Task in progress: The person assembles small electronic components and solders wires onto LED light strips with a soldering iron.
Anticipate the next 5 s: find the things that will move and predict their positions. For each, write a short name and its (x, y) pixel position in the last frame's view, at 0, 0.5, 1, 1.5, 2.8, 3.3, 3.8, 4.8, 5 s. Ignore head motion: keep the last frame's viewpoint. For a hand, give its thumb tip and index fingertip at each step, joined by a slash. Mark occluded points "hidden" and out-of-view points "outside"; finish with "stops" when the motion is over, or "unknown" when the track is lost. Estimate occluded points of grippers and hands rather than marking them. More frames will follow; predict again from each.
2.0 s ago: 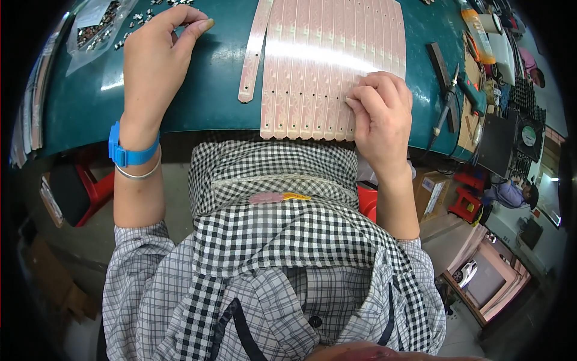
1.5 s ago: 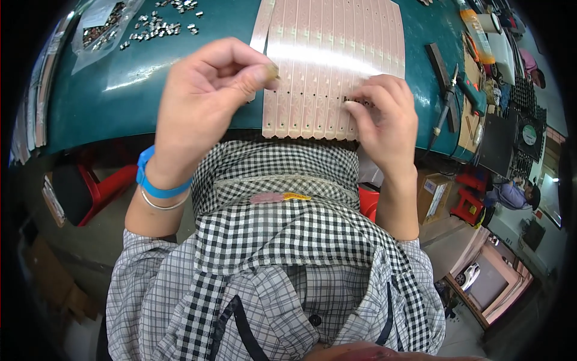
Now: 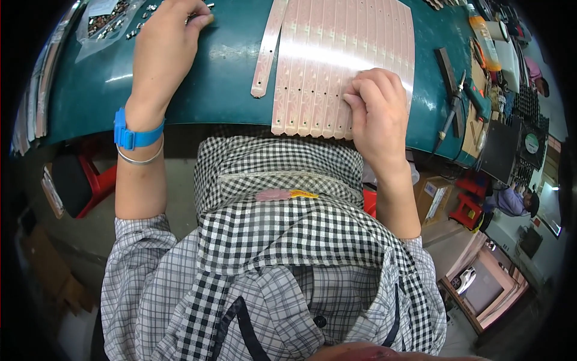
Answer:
small metal component: (211, 14) (309, 92) (347, 96) hidden hidden hidden hidden hidden hidden
small metal component: hidden hidden hidden hidden (333, 104) (326, 87) hidden hidden hidden
small metal component: hidden hidden hidden hidden (199, 38) (208, 36) (219, 32) (315, 94) (322, 91)
small metal component: hidden hidden hidden hidden (182, 38) (182, 38) (182, 38) (182, 38) (196, 39)
left hand: (209, 20)/(205, 15) (299, 96)/(302, 77) (222, 30)/(224, 17) (221, 27)/(216, 20) (319, 101)/(338, 107) (205, 36)/(201, 26) (208, 36)/(209, 24) (310, 86)/(322, 98) (251, 50)/(259, 39)
right hand: (351, 95)/(355, 90) (346, 102)/(347, 89) (355, 99)/(360, 94) (343, 95)/(346, 89) (334, 105)/(344, 98) (332, 91)/(337, 85) (331, 90)/(335, 86) (320, 102)/(325, 91) (331, 95)/(335, 87)

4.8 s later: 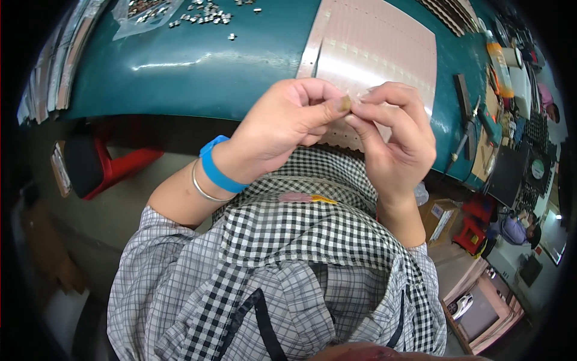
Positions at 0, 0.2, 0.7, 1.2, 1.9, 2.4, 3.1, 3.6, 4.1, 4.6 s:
small metal component: (233, 37) (245, 40) (272, 48) (307, 69) (332, 115) (334, 99) hidden hidden hidden hidden
small metal component: (258, 10) (258, 10) (258, 10) (258, 10) (258, 10) (262, 18) (267, 28) (336, 91) (342, 114) (332, 98)
left hand: (345, 98)/(354, 111) (294, 59)/(302, 50) (262, 51)/(260, 44) (299, 68)/(303, 62) (329, 116)/(324, 99) (258, 22)/(252, 19) (266, 29)/(263, 25) (329, 92)/(335, 74) (330, 106)/(334, 90) (229, 18)/(223, 15)
right hand: (352, 114)/(359, 105) (360, 109)/(366, 102) (352, 104)/(355, 103) (348, 102)/(348, 100) (340, 125)/(346, 116) (345, 104)/(347, 99) (340, 101)/(335, 98) (344, 105)/(346, 89) (346, 120)/(349, 111) (343, 99)/(344, 95)

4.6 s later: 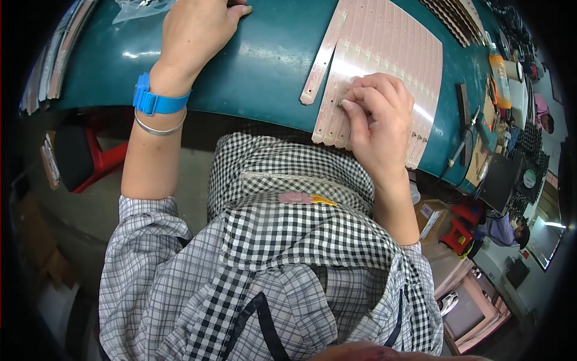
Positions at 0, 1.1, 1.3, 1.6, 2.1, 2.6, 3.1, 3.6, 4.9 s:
left hand: (241, 9)/(235, 5) (275, 26)/(278, 19) (291, 45)/(288, 39) (308, 122)/(314, 117) (302, 127)/(310, 123) (304, 126)/(312, 124) (305, 128)/(313, 124) (305, 122)/(314, 117) (305, 107)/(315, 87)
right hand: (352, 103)/(355, 99) (340, 98)/(338, 97) (341, 98)/(340, 99) (345, 100)/(343, 93) (348, 101)/(343, 95) (348, 97)/(347, 94) (343, 99)/(340, 96) (361, 98)/(362, 91) (338, 61)/(341, 57)

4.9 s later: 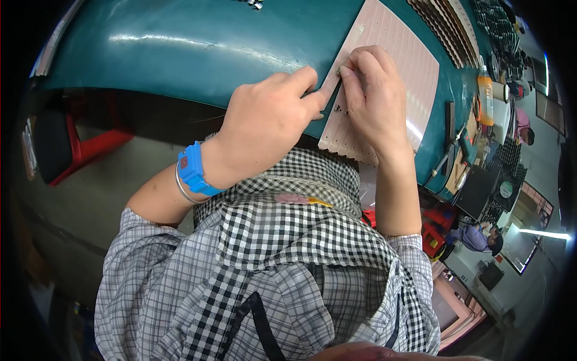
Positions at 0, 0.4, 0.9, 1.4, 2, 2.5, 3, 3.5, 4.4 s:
single LED circuit strip, white with pink back: (350, 45) (347, 44) (348, 44) (347, 42) (355, 24) (351, 26) (458, 163) (428, 181) (427, 147)
small metal component: (342, 67) (339, 69) (342, 72) (338, 68) (333, 64) (368, 92) (418, 148) hidden hidden
left hand: (310, 110)/(324, 92) (311, 109)/(325, 91) (308, 114)/(323, 96) (311, 114)/(323, 98) (317, 107)/(327, 91) (302, 68)/(299, 54) (393, 152)/(424, 126) (401, 167)/(408, 148) (399, 125)/(395, 89)
right hand: (347, 69)/(351, 66) (348, 69)/(349, 64) (351, 71)/(352, 66) (345, 67)/(347, 64) (365, 55)/(346, 40) (356, 44)/(344, 29) (434, 172)/(454, 149) (411, 174)/(431, 170) (422, 128)/(424, 122)

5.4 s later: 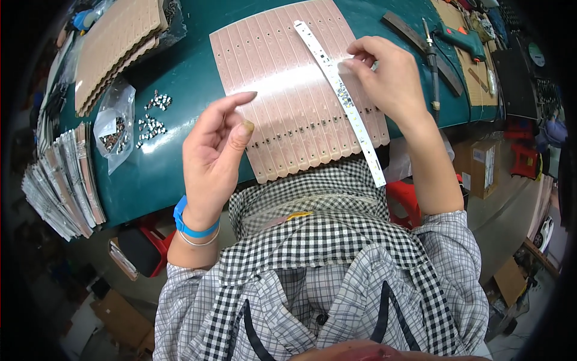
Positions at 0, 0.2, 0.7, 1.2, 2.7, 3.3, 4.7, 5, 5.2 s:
single LED circuit strip, white with pink back: (344, 97) (339, 100) (339, 100) (339, 100) (335, 104) (336, 107) (338, 106) (339, 99) (341, 104)
soldering iron: (432, 58) (432, 58) (423, 67) (443, 82) (382, 99) (381, 99) (403, 72) (403, 76) (384, 81)
left hand: (245, 117)/(251, 93) (263, 113)/(269, 95) (290, 61)/(292, 50) (299, 69)/(299, 63) (302, 78)/(305, 71) stops
right hand: (350, 61)/(354, 53) (394, 67)/(390, 55) (439, 94)/(422, 72) (469, 115)/(469, 86) (393, 110)/(399, 94) (392, 111)/(397, 95) (417, 102)/(421, 72) (417, 102)/(413, 80) (366, 117)/(370, 94)

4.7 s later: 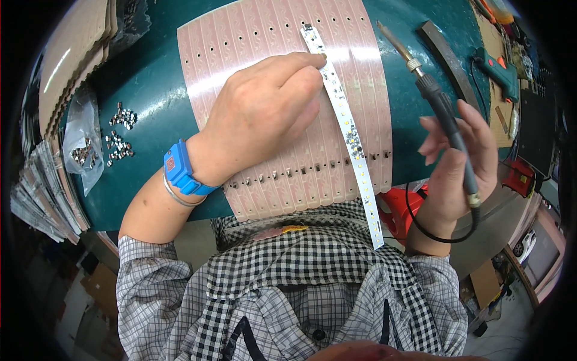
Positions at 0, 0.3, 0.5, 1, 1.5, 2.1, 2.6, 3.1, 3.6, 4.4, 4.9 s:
single LED circuit strip, white with pink back: (349, 131) (352, 122) (351, 126) (360, 112) (358, 141) (323, 201) (316, 204) (296, 192) (289, 191) stops
soldering iron: (435, 97) (435, 103) (407, 100) (394, 84) (439, 108) (402, 169) (403, 162) (359, 171) (334, 221) stops
thin solder wire: hidden hidden hidden (287, 79) (290, 140) hidden hidden hidden hidden hidden hidden
small metal component: hidden hidden hidden (349, 60) (347, 91) (267, 131) hidden hidden hidden hidden hidden
left hand: (309, 86)/(316, 81) (308, 84)/(315, 79) (308, 85)/(315, 81) (297, 83)/(295, 75) (342, 152)/(332, 139) (290, 178)/(301, 171) (258, 200)/(272, 157) (268, 178)/(266, 142) stops
right hand: (451, 150)/(459, 104) (450, 150)/(447, 112) (379, 143)/(390, 119) (369, 129)/(376, 102) (375, 188)/(422, 143) (357, 249)/(395, 179) (326, 225)/(368, 192) (308, 213)/(329, 200) (342, 262)/(351, 226) (347, 241)/(353, 219) (342, 242)/(351, 221)

